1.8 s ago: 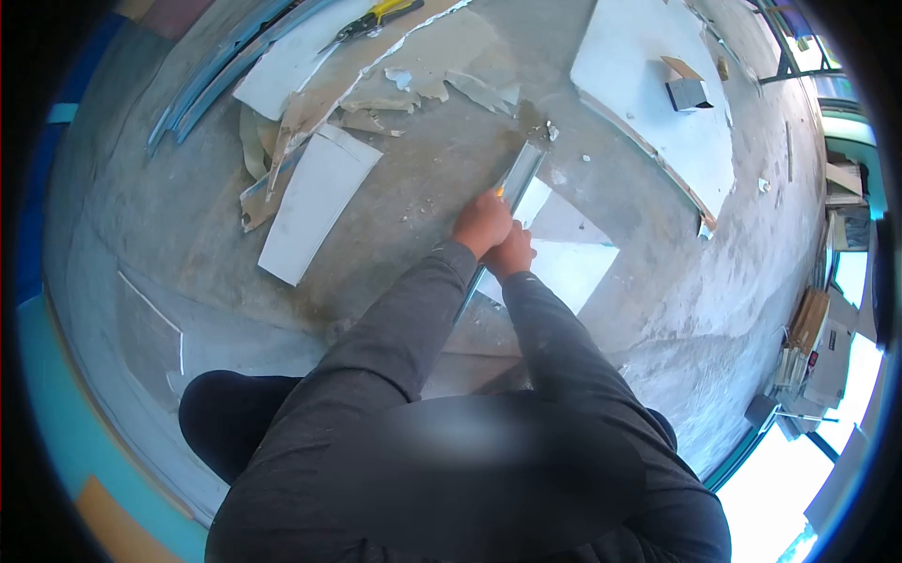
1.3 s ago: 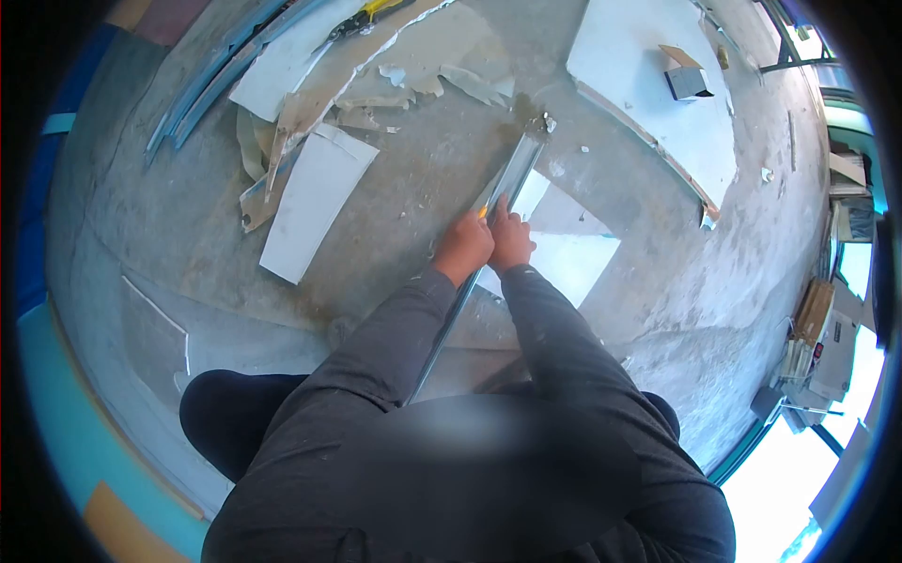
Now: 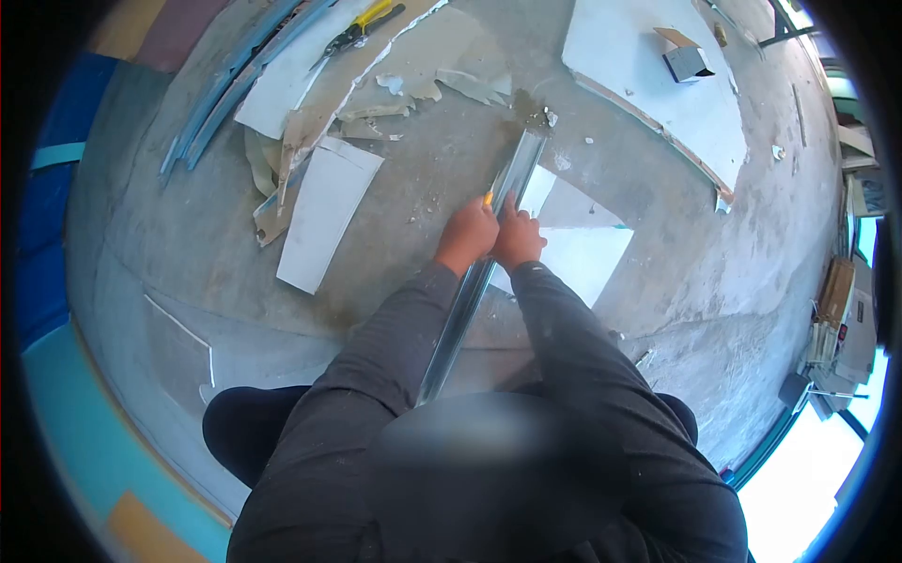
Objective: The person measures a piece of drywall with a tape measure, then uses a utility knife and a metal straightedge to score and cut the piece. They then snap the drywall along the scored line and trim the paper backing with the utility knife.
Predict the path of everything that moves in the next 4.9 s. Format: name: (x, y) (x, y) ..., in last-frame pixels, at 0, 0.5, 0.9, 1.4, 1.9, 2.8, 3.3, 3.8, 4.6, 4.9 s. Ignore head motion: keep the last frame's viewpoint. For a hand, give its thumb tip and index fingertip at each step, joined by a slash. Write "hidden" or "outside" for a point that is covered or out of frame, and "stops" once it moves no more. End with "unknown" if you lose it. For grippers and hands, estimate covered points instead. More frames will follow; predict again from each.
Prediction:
yellow utility knife: (489, 198) (500, 192) (476, 246) (463, 251) (501, 185) (453, 280) (501, 185) (472, 255) (493, 187) (501, 189)
left hand: (487, 205)/(483, 206) (504, 199)/(497, 202) (475, 255)/(471, 252) (460, 263)/(456, 260) (505, 196)/(496, 197) (453, 290)/(450, 287) (502, 191)/(496, 192) (472, 263)/(469, 259) (491, 192)/(488, 194) (504, 195)/(497, 199)

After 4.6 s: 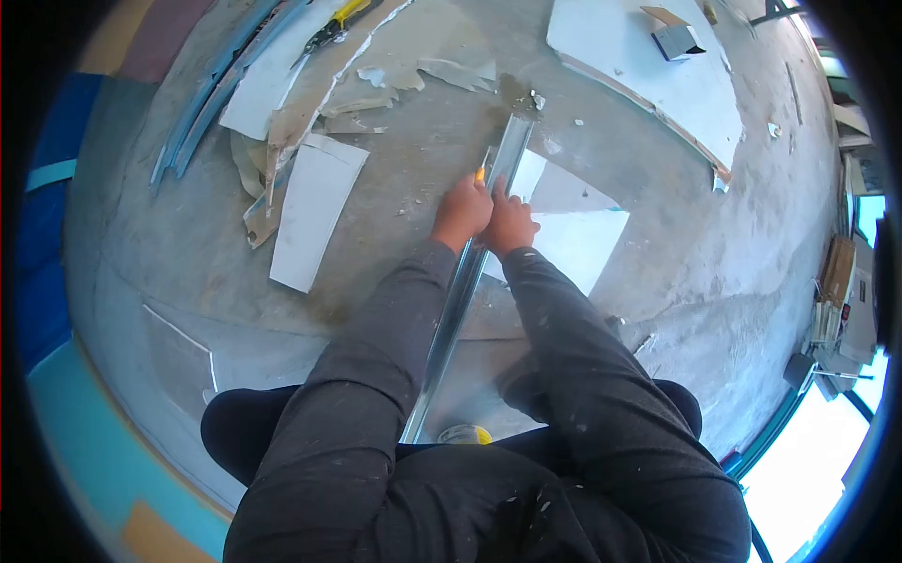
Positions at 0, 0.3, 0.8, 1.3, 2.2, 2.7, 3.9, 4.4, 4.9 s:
yellow utility knife: (481, 175) (489, 176) (451, 283) (439, 262) (415, 275) (442, 266) (402, 241) (381, 255) (381, 255)
long metal channel straightedge: (467, 274) (471, 275) (468, 278) (468, 275) (429, 269) (486, 306) stops
square drywall piece: (558, 222) (558, 222) (558, 222) (558, 222) (560, 240) (558, 267) (554, 249) (563, 248) (553, 250)
narrow drywall offcut strip: hidden hidden hidden hidden (507, 205) (495, 249) (483, 233) (485, 227) (481, 238)
left hand: (479, 180)/(476, 181) (493, 182)/(486, 186) (452, 294)/(449, 289) (469, 298)/(437, 258) (437, 298)/(402, 261) (459, 278)/(440, 260) (418, 250)/(406, 242) (487, 278)/(471, 278) (443, 245)/(428, 224)
right hand: (481, 240)/(503, 180) (479, 235)/(501, 180) (483, 242)/(503, 180) (488, 219)/(502, 179) (606, 170)/(607, 189) (583, 186)/(590, 203) (513, 283)/(525, 206) (516, 275)/(528, 199) (537, 222)/(566, 175)

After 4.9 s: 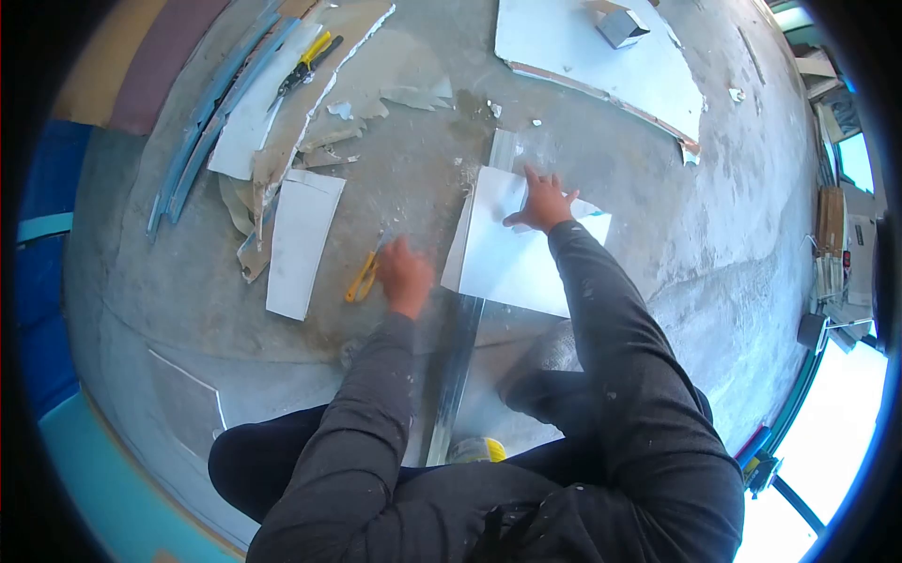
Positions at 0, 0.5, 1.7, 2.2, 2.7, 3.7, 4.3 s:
yellow utility knife: (365, 273) (380, 270) (512, 329) (511, 317) (521, 306) (503, 322) (527, 294)
square drywall piece: (527, 243) (567, 284) (584, 345) (581, 319) (582, 313) (584, 308) (588, 300)
narrow drywall offcut strip: (458, 245) (484, 263) hidden hidden hidden hidden hidden
left hand: (423, 256)/(406, 238) (388, 279)/(377, 270) (516, 342)/(503, 322) (519, 328)/(507, 310) (524, 320)/(513, 305) (506, 332)/(495, 318) (532, 310)/(521, 296)
right hand: (509, 221)/(529, 172) (568, 274)/(581, 238) (575, 327)/(586, 305) (577, 300)/(591, 283) (576, 297)/(592, 280) (579, 294)/(593, 271) (580, 287)/(594, 269)

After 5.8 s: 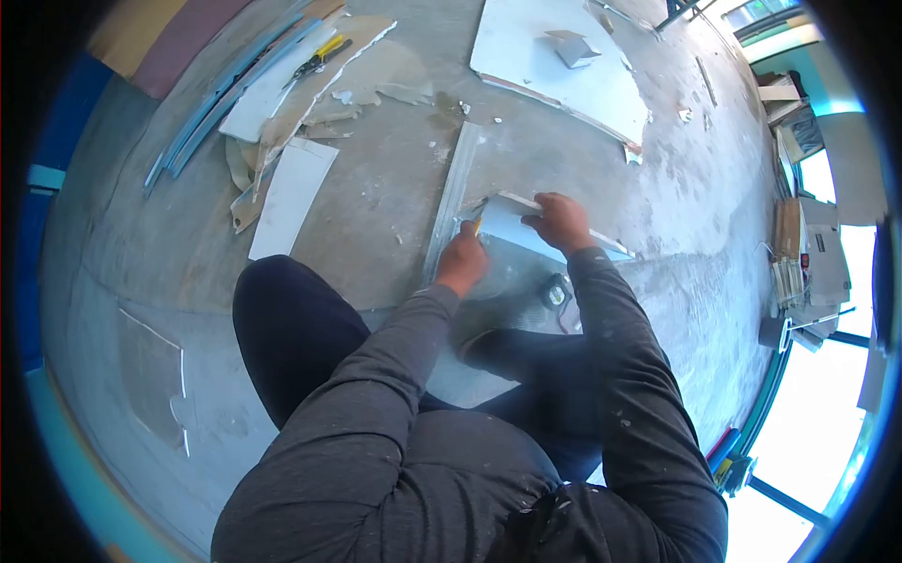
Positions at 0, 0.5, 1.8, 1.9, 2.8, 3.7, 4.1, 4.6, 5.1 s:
yellow utility knife: (476, 224) (480, 219) (476, 224) (469, 236) (469, 234) (465, 239) (429, 225) (392, 183) (390, 265)
square drywall piece: (534, 232) (536, 232) (540, 220) (539, 220) (540, 220) (537, 216) (534, 191) (554, 218) (512, 263)
left hand: (478, 238)/(468, 232) (483, 231)/(472, 225) (480, 233)/(471, 226) (472, 246)/(463, 241) (470, 246)/(461, 241) (459, 247)/(455, 246) (434, 233)/(423, 230) (421, 190)/(411, 189) (392, 205)/(394, 218)
right hand: (525, 220)/(537, 207) (525, 220)/(536, 202) (528, 211)/(539, 194) (530, 210)/(540, 194) (529, 209)/(540, 198) (531, 203)/(541, 187) (544, 180)/(555, 164) (592, 201)/(600, 174) (539, 263)/(541, 234)

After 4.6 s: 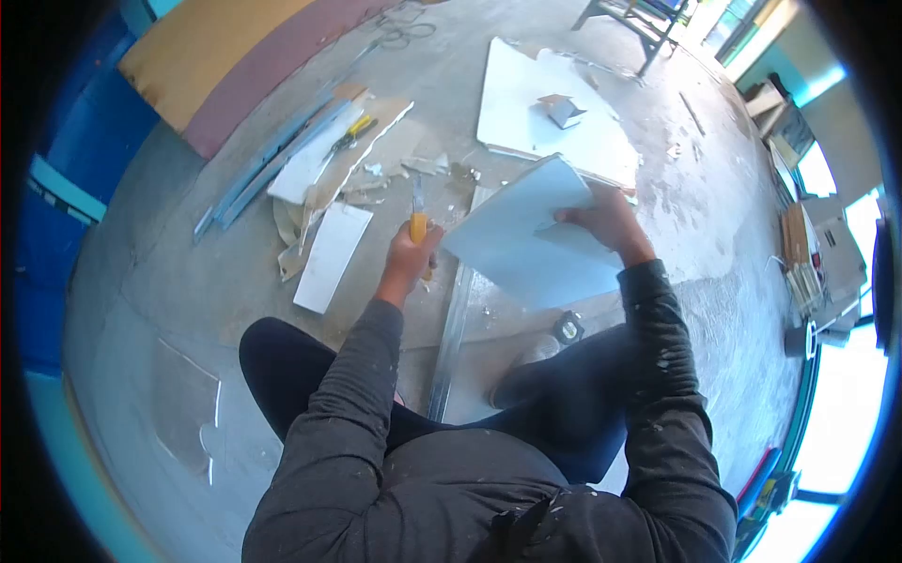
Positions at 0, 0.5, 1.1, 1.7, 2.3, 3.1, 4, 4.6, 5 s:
yellow utility knife: (419, 225) (418, 286) (476, 268) (471, 290) (495, 293) (482, 307) (480, 310) (481, 290) (467, 226)
square drywall piece: (537, 236) (508, 270) (511, 281) (539, 272) (541, 280) (534, 278) (533, 277) (532, 273) (556, 244)
left hand: (439, 228)/(432, 231) (419, 237)/(421, 252) (497, 285)/(487, 262) (473, 295)/(466, 291) (495, 300)/(488, 296) (484, 309)/(476, 307) (483, 316)/(476, 315) (484, 295)/(477, 294) (481, 232)/(470, 223)
right hand: (561, 217)/(568, 199) (527, 267)/(527, 247) (555, 261)/(569, 207) (545, 266)/(554, 257) (546, 274)/(556, 265) (545, 271)/(555, 263) (546, 271)/(556, 264) (547, 268)/(556, 259) (581, 229)/(579, 213)

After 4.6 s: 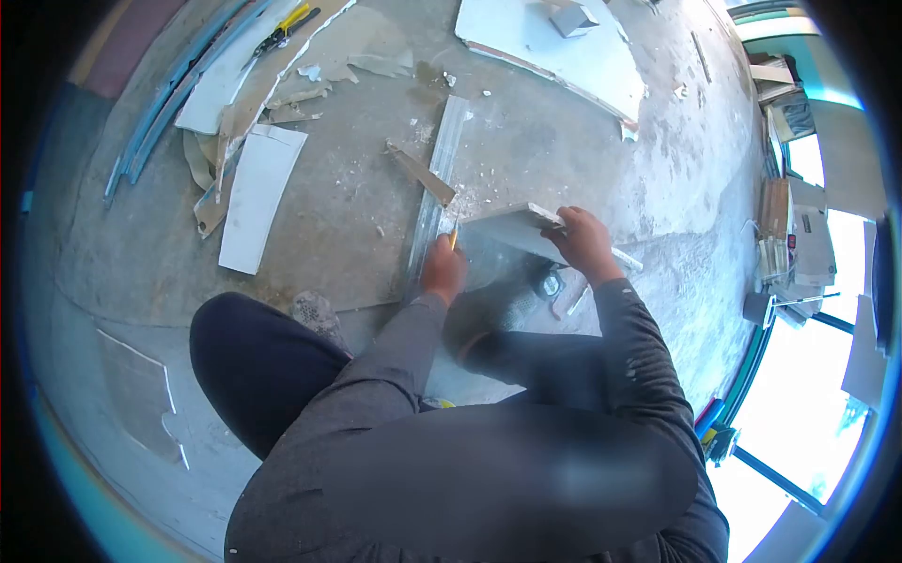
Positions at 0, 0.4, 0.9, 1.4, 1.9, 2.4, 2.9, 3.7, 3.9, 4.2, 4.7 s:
yellow utility knife: (452, 239) (449, 176) (457, 217) (369, 208) (428, 242) (391, 267) (390, 257) (397, 240) (394, 247) (403, 238) (392, 249)
square drywall piece: (528, 236) (583, 229) (620, 302) (604, 297) (604, 288) (518, 269) (490, 230) stops
left hand: (457, 247)/(448, 244) (471, 190)/(453, 171) (482, 239)/(458, 215) (400, 211)/(374, 196) (439, 255)/(419, 221) (394, 282)/(384, 269) (394, 268)/(382, 261) (396, 255)/(390, 246) (393, 260)/(387, 253) (400, 254)/(394, 244) (390, 258)/(386, 252)
right hand: (549, 233)/(561, 223) (630, 226)/(628, 199) (673, 275)/(675, 245) (670, 282)/(669, 250) (661, 272)/(663, 234) (511, 252)/(516, 231) (482, 209)/(489, 184) (493, 207)/(500, 179) (495, 206)/(501, 177) (495, 203)/(506, 180) (492, 203)/(504, 186)

